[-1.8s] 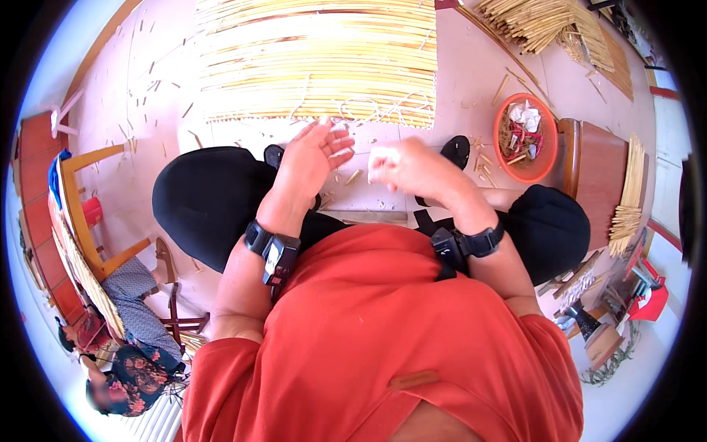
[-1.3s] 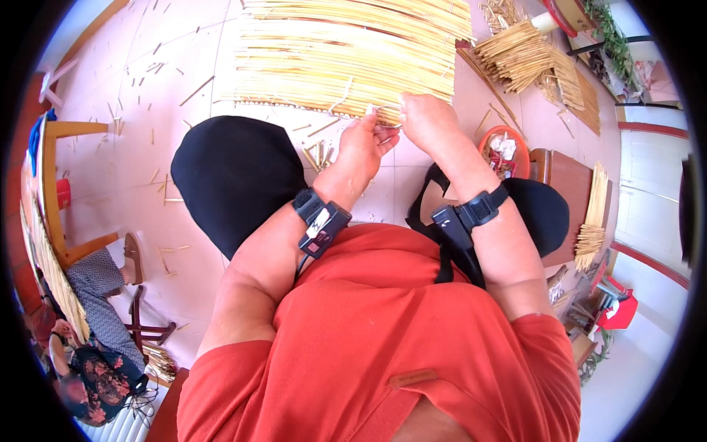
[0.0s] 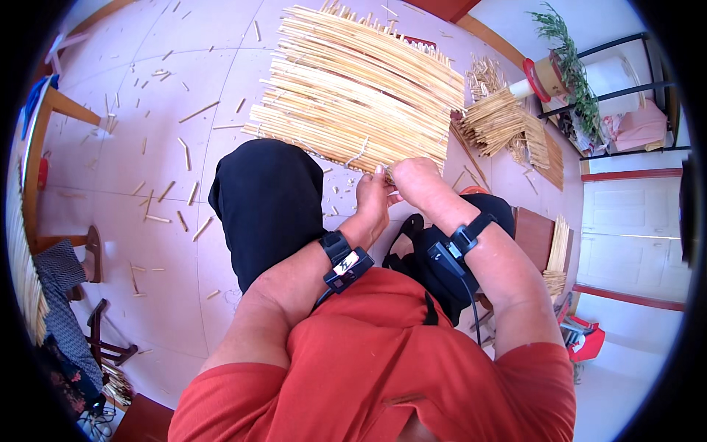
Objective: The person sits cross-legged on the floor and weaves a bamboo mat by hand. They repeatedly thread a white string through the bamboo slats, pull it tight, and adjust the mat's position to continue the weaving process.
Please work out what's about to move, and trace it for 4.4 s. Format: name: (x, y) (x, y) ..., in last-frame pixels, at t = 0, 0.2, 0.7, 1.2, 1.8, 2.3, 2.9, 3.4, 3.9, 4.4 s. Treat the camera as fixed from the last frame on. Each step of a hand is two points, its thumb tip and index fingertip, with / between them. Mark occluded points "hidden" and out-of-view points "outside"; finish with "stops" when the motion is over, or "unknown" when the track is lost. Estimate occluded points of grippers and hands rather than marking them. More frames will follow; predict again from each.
bamboo slat mat: (359, 92) (360, 91) (360, 92) (359, 94) (366, 103) (381, 110) (370, 106) (368, 108) (373, 109) (386, 113)
white string: (389, 173) (389, 173) (386, 169) (396, 167) (415, 171) stops
left hand: (377, 166)/(392, 172) (376, 167)/(392, 172) (377, 167)/(390, 174) (377, 166)/(386, 173) (376, 180)/(380, 190) (378, 165)/(382, 174) (350, 161)/(344, 171) (363, 160)/(365, 175) (366, 159)/(370, 173) (404, 136)/(409, 151)
right hand: (403, 181)/(404, 182) (401, 179)/(404, 180) (394, 175)/(398, 165) (404, 169)/(406, 160) (443, 168)/(428, 168) (437, 169)/(421, 169) (382, 179)/(382, 171) (375, 177)/(380, 164) (381, 177)/(388, 163) (394, 187)/(395, 186)

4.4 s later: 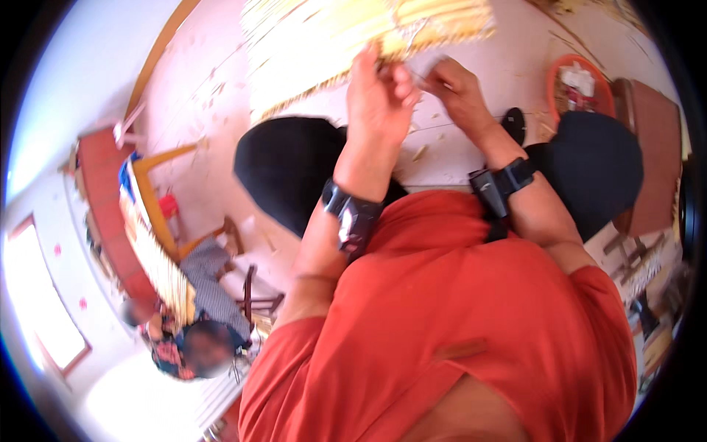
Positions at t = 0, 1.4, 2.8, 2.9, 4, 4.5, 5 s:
bamboo slat mat: (342, 24) (379, 38) (382, 27) (382, 27) outside (285, 16) (271, 187)
white string: (409, 61) (448, 95) (450, 91) (445, 99) (433, 62) (451, 47) (510, 230)
left hand: (359, 39)/(382, 49) (416, 87)/(419, 78) (428, 91)/(430, 86) (413, 96)/(413, 90) (340, 26)/outside (192, 98)/(171, 64) (221, 268)/(198, 246)
right hand: (425, 88)/(428, 85) (448, 119)/(446, 116) (459, 105)/(460, 105) (460, 108)/(463, 109) (453, 90)/(458, 89) (442, 98)/(446, 98) (492, 202)/(427, 165)

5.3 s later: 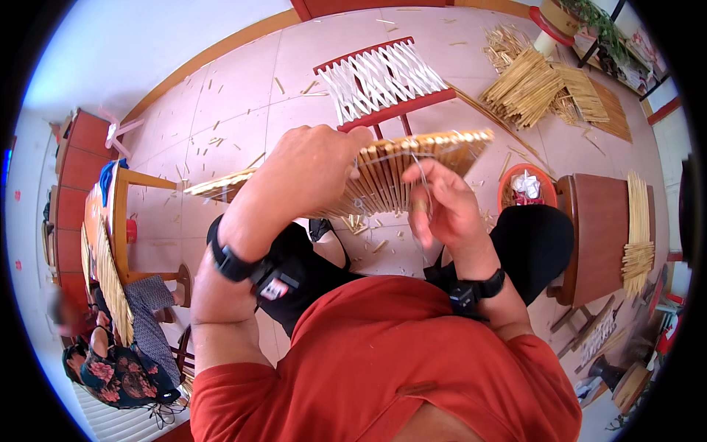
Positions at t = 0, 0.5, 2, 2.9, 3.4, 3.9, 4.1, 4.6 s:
bamboo slat mat: (359, 177) (358, 152) (361, 147) (357, 145) (366, 154) (353, 158) stops
white string: (422, 177) (415, 131) (443, 192) (478, 197) (414, 150) (405, 136) stops
left hand: (346, 168)/(353, 144) (355, 131)/(366, 106) (377, 116)/(368, 106) (377, 100)/(361, 106) (380, 120)/(369, 114) (387, 131)/(375, 125) stops
right hand: (439, 179)/(404, 179) (431, 153)/(422, 163) (457, 176)/(453, 183) (518, 190)/(517, 187) (440, 149)/(437, 152) (414, 150)/(410, 138) stops

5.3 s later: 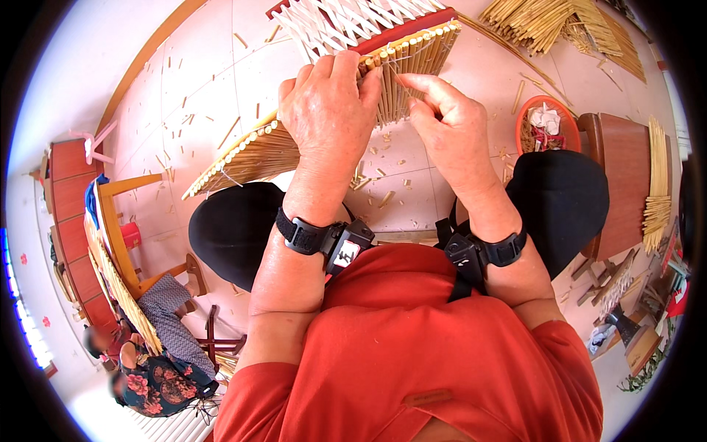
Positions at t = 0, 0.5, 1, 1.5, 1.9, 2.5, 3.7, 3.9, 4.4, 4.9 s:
bamboo slat mat: (331, 116) (326, 122) (326, 133) (326, 136) (324, 132) (323, 128) (323, 136) (329, 141) (334, 139) (334, 135)
white string: (393, 73) (395, 73) (409, 90) (410, 88) (407, 81) (399, 72) (404, 85) (412, 87) (418, 73) (416, 76)
left hand: (372, 74)/(353, 69) (375, 81)/(359, 76) (388, 88)/(372, 83) (390, 86)/(374, 85) (389, 84)/(373, 85) (383, 81)/(370, 69) (388, 84)/(376, 72) (394, 87)/(380, 77) (404, 83)/(388, 69) (401, 80)/(385, 72)
right hand: (415, 104)/(404, 81) (412, 103)/(405, 88) (422, 114)/(410, 105) (424, 113)/(413, 102) (424, 102)/(413, 91) (416, 92)/(406, 78) (417, 96)/(414, 91) (423, 100)/(418, 96) (432, 101)/(425, 85) (431, 93)/(423, 82)

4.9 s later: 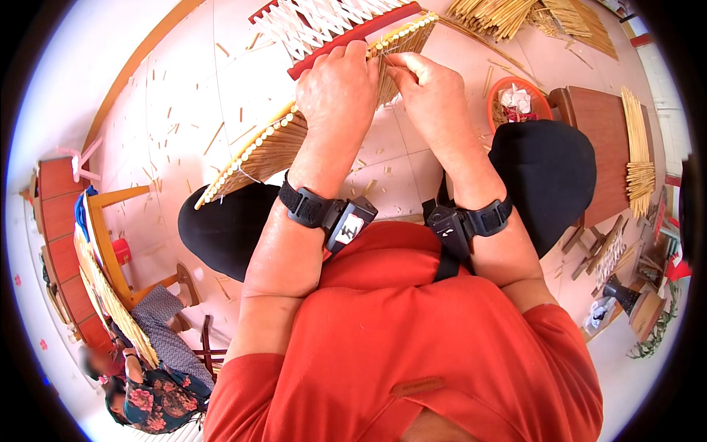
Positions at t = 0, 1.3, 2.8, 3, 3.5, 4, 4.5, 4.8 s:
bamboo slat mat: (315, 113) (312, 115) outside (293, 47) (314, 76) (314, 78) (299, 84) (302, 83)
white string: (383, 55) (378, 55) hidden (369, 90) (371, 124) (368, 103) (355, 117) (353, 126)
left hand: (371, 61)/(357, 56) (370, 59)/(354, 53) outside (340, 80)/(346, 62) (349, 119)/(353, 101) (368, 157)/(364, 147) (317, 114)/(348, 130) (341, 117)/(356, 130)
right hand: (397, 68)/(390, 60) (395, 66)/(384, 61) (425, 50)/(403, 25) (410, 73)/(405, 57) (372, 118)/(368, 100) (372, 108)/(367, 90) (367, 118)/(362, 98) (371, 123)/(367, 105)

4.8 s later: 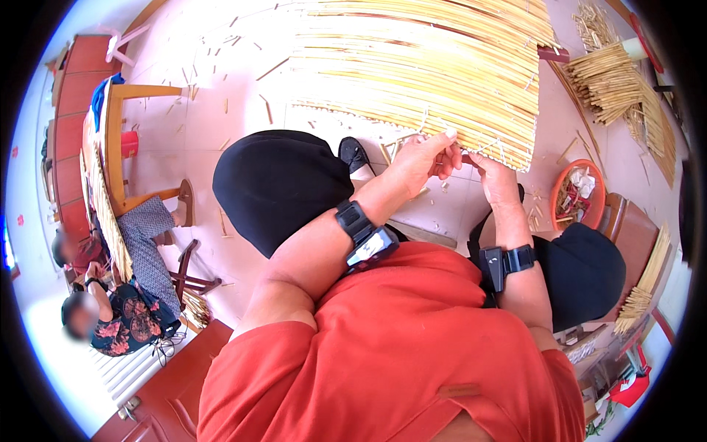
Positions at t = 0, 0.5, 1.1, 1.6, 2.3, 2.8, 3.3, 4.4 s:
left hand: (449, 131)/(456, 151) (453, 133)/(460, 150) (454, 135)/(459, 149) (456, 136)/(460, 142) (454, 132)/(461, 138) (449, 133)/(453, 135) (346, 116)/(338, 105) (396, 137)/(396, 127)
right hand: (470, 148)/(473, 126) (468, 147)/(466, 133) (466, 145)/(465, 134) (467, 146)/(465, 143) (463, 159)/(463, 160) (472, 161)/(474, 162) (470, 158)/(473, 164) (462, 160)/(464, 162)

